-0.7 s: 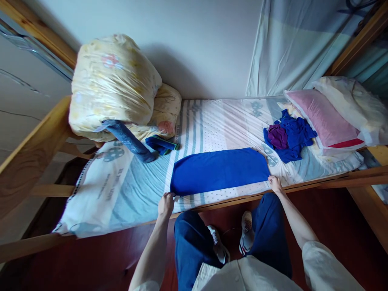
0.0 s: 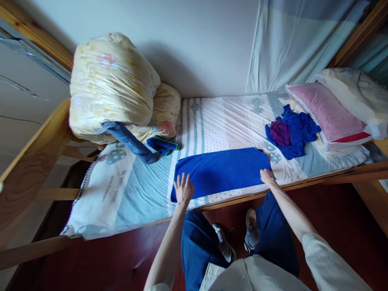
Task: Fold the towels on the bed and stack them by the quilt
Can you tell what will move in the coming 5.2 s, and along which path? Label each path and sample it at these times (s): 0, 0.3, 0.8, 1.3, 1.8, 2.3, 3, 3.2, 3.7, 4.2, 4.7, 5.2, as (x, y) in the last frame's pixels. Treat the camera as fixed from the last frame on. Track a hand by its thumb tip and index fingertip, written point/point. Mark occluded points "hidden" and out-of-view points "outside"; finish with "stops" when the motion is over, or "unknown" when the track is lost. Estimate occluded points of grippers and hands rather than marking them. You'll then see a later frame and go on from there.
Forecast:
left hand: (191, 183)/(190, 175) (208, 182)/(205, 174) (207, 182)/(205, 173) (207, 182)/(205, 173) (206, 182)/(205, 173) (206, 181)/(205, 172) (180, 189)/(182, 182) (174, 179)/(176, 175) (176, 160)/(178, 157) (192, 164)/(190, 157) (213, 172)/(213, 163) (213, 172)/(213, 163)
right hand: (261, 175)/(257, 174) (211, 173)/(209, 165) (215, 176)/(210, 168) (251, 168)/(247, 161) (262, 164)/(263, 158) (216, 177)/(216, 168) (217, 177)/(217, 168) (217, 177)/(217, 168) (217, 177)/(216, 168) (217, 177)/(217, 168) (217, 177)/(217, 169) (231, 164)/(227, 164)

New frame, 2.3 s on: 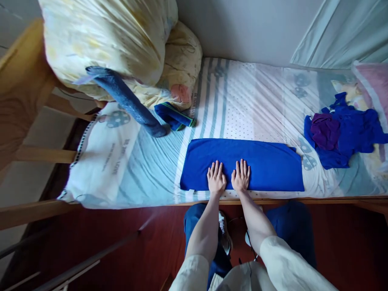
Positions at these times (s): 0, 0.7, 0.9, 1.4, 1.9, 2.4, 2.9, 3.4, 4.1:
left hand: (222, 174)/(221, 163) (191, 177)/(194, 168) (186, 165)/(188, 159) (190, 141)/(193, 137) (208, 150)/(207, 140) (231, 165)/(233, 153) stops
right hand: (234, 172)/(236, 161) (235, 171)/(236, 161) (234, 171)/(236, 161) (235, 171)/(236, 161) (234, 172)/(236, 161) (234, 171)/(236, 162) (256, 162)/(250, 159) (294, 147)/(293, 149) (239, 164)/(239, 153)

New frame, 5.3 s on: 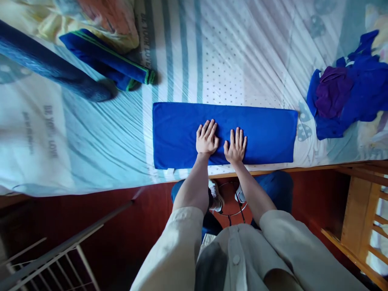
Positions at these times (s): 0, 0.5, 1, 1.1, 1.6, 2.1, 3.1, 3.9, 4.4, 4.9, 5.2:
blue towel with white tag: (224, 135) (224, 136) (225, 137) (224, 137) (226, 138) (223, 139) (230, 138) (227, 139) (241, 153) (288, 209) (345, 278)
left hand: (216, 135)/(217, 122) (194, 133)/(189, 120) (185, 137)/(176, 124) (191, 148)/(183, 135) (191, 153)/(184, 139) (191, 154)/(184, 139) (229, 132)/(231, 122) (241, 110)/(239, 112) (240, 116)/(237, 116) (276, 170)/(248, 148) unknown
right hand: (226, 141)/(231, 129) (226, 141)/(232, 128) (227, 141)/(231, 128) (227, 141)/(231, 128) (231, 145)/(233, 132) (245, 170)/(245, 162) (231, 159)/(231, 163) (230, 159)/(232, 163) (243, 179)/(247, 181) (359, 225)/(341, 208) outside

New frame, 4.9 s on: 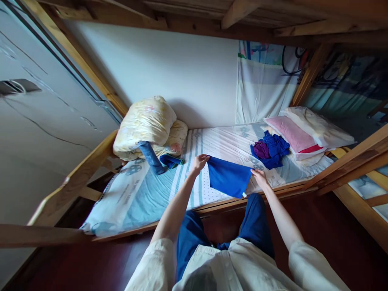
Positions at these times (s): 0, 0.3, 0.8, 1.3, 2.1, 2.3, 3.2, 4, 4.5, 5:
blue towel with white tag: (229, 176) (227, 167) (227, 166) (228, 183) (218, 154) (218, 161) (223, 182) stops
left hand: (211, 155)/(208, 157) (204, 148)/(197, 145) (200, 152)/(196, 148) (195, 169)/(193, 167) (194, 151)/(191, 150) (198, 168)/(197, 167) (205, 204)/(203, 202) (209, 184)/(207, 183) (207, 175)/(206, 174) (206, 172)/(206, 168)
right hand: (250, 169)/(253, 173) (252, 154)/(256, 152) (253, 153)/(254, 150) (259, 170)/(259, 166) (239, 150)/(241, 148) (239, 166)/(239, 165) (244, 195)/(244, 190) (237, 185)/(236, 183) (231, 172)/(231, 169) (232, 166)/(232, 162)

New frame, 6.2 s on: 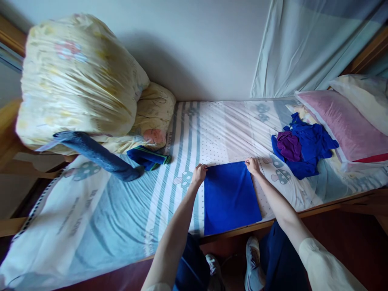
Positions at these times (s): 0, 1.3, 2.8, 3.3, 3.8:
blue towel with white tag: (231, 196) (228, 192) stops
left hand: (206, 168)/(208, 167) (217, 175)/(212, 165) (210, 175)/(205, 165) (210, 188)/(202, 178) (206, 226)/(203, 215)
right hand: (246, 163)/(243, 161) (231, 177)/(231, 166) (237, 170)/(240, 160) (241, 181)/(244, 170) (256, 215)/(255, 204)

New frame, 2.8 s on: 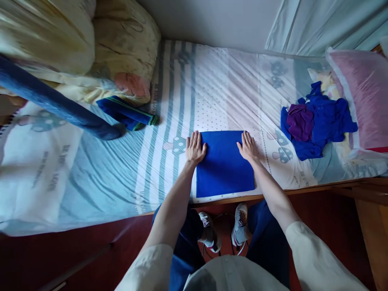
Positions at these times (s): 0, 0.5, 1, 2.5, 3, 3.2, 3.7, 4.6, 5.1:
blue towel with white tag: (224, 163) (224, 162) (226, 163) (227, 171) (227, 166) (227, 165) (226, 170) stops
left hand: (206, 145)/(200, 133) (205, 158)/(197, 147) (200, 193)/(197, 183) (196, 202)/(198, 198) (197, 190)/(197, 187) (198, 187)/(198, 185) (195, 188)/(196, 187) stops
right hand: (237, 143)/(242, 132) (240, 155)/(245, 144) (251, 189)/(251, 179) (254, 190)/(252, 189) (253, 184)/(253, 181) (252, 181)/(252, 177) unknown

